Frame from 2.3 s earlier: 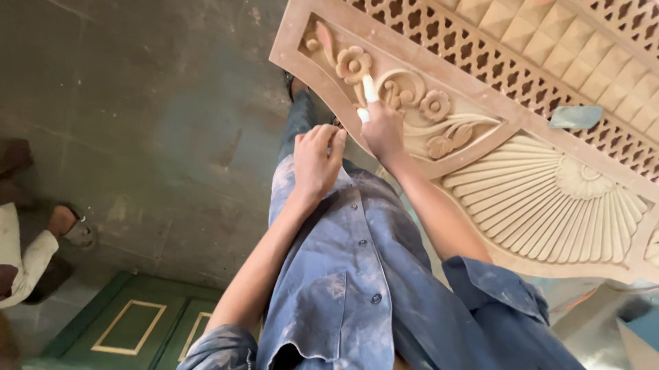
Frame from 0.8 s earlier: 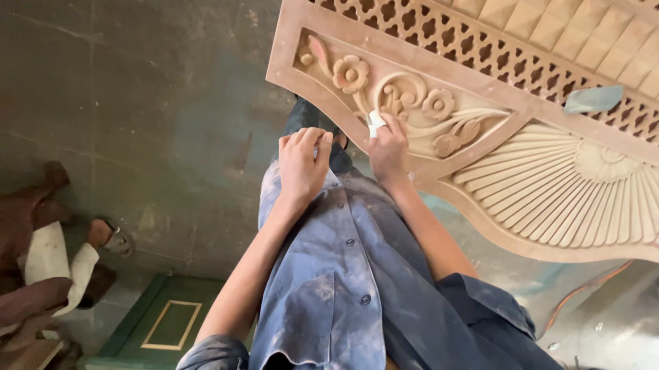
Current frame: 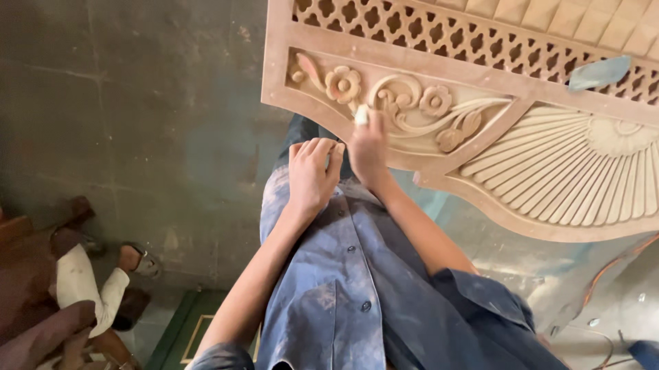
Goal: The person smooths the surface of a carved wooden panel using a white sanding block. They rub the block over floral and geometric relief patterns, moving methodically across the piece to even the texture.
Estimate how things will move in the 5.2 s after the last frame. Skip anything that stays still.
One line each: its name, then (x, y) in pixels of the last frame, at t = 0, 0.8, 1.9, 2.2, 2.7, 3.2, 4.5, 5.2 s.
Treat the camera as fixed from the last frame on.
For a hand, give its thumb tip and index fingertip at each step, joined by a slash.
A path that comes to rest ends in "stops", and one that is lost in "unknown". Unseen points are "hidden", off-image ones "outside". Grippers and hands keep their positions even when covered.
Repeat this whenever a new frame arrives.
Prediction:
small folded grey-blue sandpaper piece: (362, 108) (351, 107) (342, 99) (339, 95) (340, 102) (359, 122) (361, 139) (382, 135)
left hand: (340, 148)/(337, 149) (340, 148)/(337, 149) (334, 144)/(330, 148) (330, 141)/(327, 145) (327, 137)/(325, 142) (323, 140)/(321, 147) (365, 142)/(361, 137) (339, 106)/(346, 115)
right hand: (359, 134)/(361, 111) (354, 136)/(357, 120) (351, 130)/(350, 105) (341, 123)/(346, 96) (349, 134)/(350, 104) (369, 134)/(365, 116) (370, 144)/(366, 133) (383, 142)/(384, 131)

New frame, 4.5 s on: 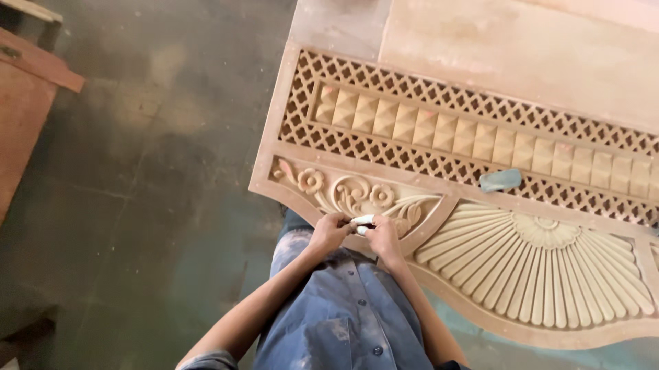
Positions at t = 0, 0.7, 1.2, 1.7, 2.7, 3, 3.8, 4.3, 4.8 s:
small folded grey-blue sandpaper piece: (351, 224) (368, 222) (368, 222) (340, 205) (331, 200) (331, 196) (334, 187) (330, 193) (334, 195)
left hand: (354, 225)/(351, 223) (335, 200)/(340, 209) (311, 197)/(315, 199) (300, 203)/(305, 202) (307, 201)/(304, 200) stops
right hand: (359, 228)/(355, 220) (368, 228)/(369, 220) (369, 226)/(368, 219) (350, 214)/(343, 204) (339, 206)/(333, 200) (338, 207)/(332, 199) (341, 202)/(337, 194) (332, 201)/(329, 195) (338, 201)/(332, 194)

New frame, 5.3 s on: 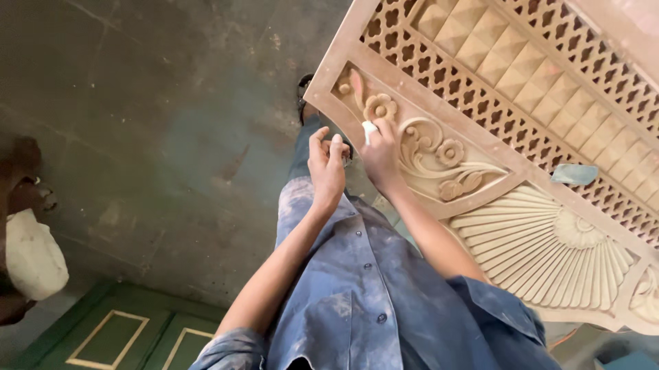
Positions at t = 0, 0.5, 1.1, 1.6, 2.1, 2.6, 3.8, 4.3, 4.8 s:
small folded grey-blue sandpaper piece: (368, 123) (362, 115) (381, 140) (368, 120) (372, 122) (370, 127) (353, 103) (365, 103) (381, 118)
left hand: (338, 136)/(329, 127) (334, 124)/(326, 116) (343, 126)/(334, 116) (350, 126)/(341, 114) (336, 116)/(327, 105) (338, 119)/(332, 108) (325, 121)/(325, 112) (325, 120)/(325, 111) (336, 125)/(334, 115)
right hand: (370, 137)/(367, 126) (365, 130)/(362, 119) (377, 154)/(375, 140) (365, 138)/(365, 124) (370, 139)/(366, 123) (367, 140)/(367, 128) (355, 121)/(351, 106) (370, 119)/(364, 106) (378, 124)/(373, 113)

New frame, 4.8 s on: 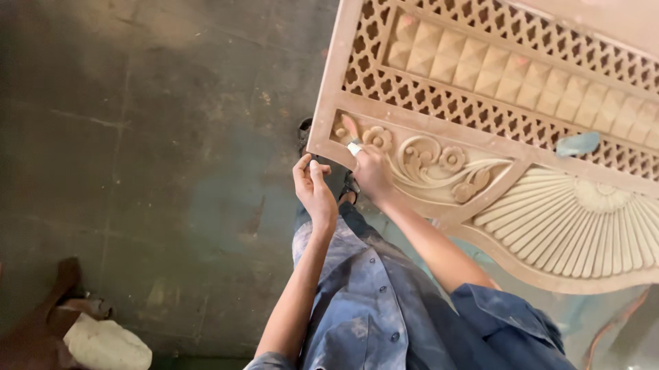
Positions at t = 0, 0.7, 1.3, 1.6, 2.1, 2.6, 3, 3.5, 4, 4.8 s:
small folded grey-blue sandpaper piece: (354, 145) (403, 186) hidden hidden hidden hidden hidden hidden hidden hidden
left hand: (314, 163)/(311, 155) (363, 196)/(366, 176) (322, 187)/(327, 183) (317, 193)/(334, 187) (302, 185)/(311, 180) (315, 187)/(324, 179) (313, 182)/(319, 179) (357, 207)/(370, 197) (380, 203)/(395, 196) (333, 195)/(343, 185)
right hand: (353, 152)/(346, 143) (408, 189)/(407, 176) (401, 223)/(412, 207) (407, 235)/(417, 222) (396, 246)/(407, 233) (394, 246)/(404, 237) (399, 248)/(409, 238) (398, 254)/(410, 245) (399, 260)/(407, 250) (404, 260)/(414, 250)

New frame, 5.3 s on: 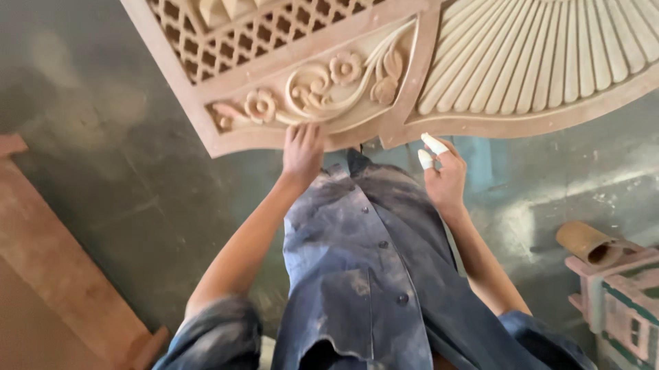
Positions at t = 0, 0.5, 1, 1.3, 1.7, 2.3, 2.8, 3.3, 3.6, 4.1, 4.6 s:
small folded grey-blue sandpaper piece: hidden hidden hidden hidden (320, 123) (277, 120) (284, 113) (290, 107) (284, 108) (298, 119) (307, 117)
left hand: (321, 146)/(326, 125) (315, 134)/(313, 113) (322, 133)/(319, 114) (314, 132)/(310, 110) (338, 144)/(324, 117) (322, 127)/(302, 107) (341, 121)/(312, 100) (333, 105)/(295, 103) (319, 94)/(283, 103) (343, 104)/(308, 107) (343, 111)/(307, 102)
right hand: (426, 151)/(429, 134) (423, 147)/(426, 129) (421, 149)/(424, 132) (420, 150)/(421, 133) (419, 149)/(421, 133) (418, 153)/(418, 135) (419, 151)/(421, 134) (418, 148)/(419, 131) (419, 145)/(419, 126) (413, 133)/(411, 114) (413, 130)/(409, 112)

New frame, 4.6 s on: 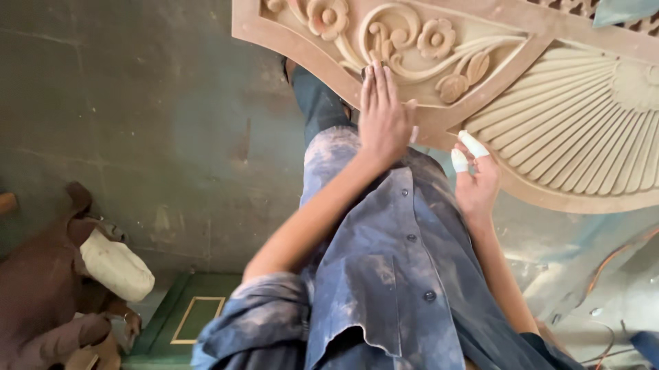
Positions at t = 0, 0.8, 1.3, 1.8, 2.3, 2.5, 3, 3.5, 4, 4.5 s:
small folded grey-blue sandpaper piece: (367, 72) (380, 82) (389, 88) (378, 51) (399, 49) (408, 47) (430, 45) (431, 40) (412, 14) (414, 17)
left hand: (408, 91)/(377, 56) (366, 80)/(365, 74) (386, 100)/(380, 86) (371, 80)/(367, 71) (356, 66)/(353, 61) (349, 65)/(346, 61) (358, 66)/(353, 58) (384, 72)/(385, 35) stops
right hand: (458, 151)/(466, 132) (437, 124)/(440, 106) (394, 93)/(396, 72) (378, 54)/(380, 43) (363, 37)/(355, 22) (365, 36)/(359, 21) (432, 51)/(434, 33) (434, 49)/(436, 31) (416, 29)/(417, 17) (414, 20)/(418, 16)

